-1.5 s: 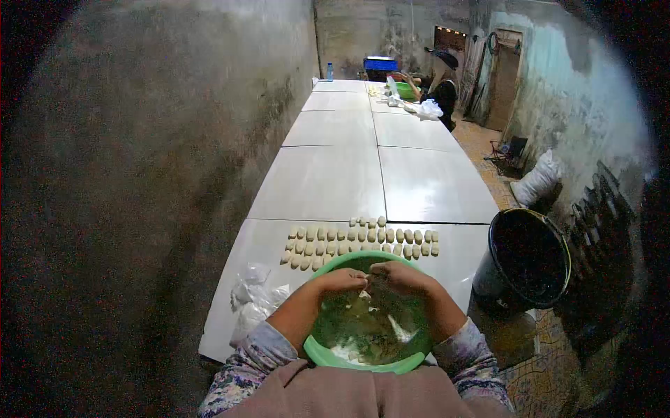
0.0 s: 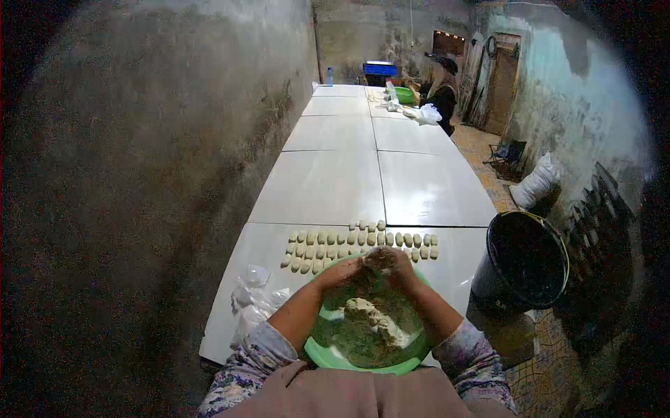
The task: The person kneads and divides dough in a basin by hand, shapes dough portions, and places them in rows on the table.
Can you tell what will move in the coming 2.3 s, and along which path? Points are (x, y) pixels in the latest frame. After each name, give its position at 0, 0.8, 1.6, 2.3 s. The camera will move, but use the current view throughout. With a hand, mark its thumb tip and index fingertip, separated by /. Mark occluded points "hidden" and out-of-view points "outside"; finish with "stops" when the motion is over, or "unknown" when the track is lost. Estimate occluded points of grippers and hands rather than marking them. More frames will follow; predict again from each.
left hand: (360, 258)/(373, 262) (366, 256)/(368, 261) (363, 262)/(367, 261) (368, 265)/(364, 252)

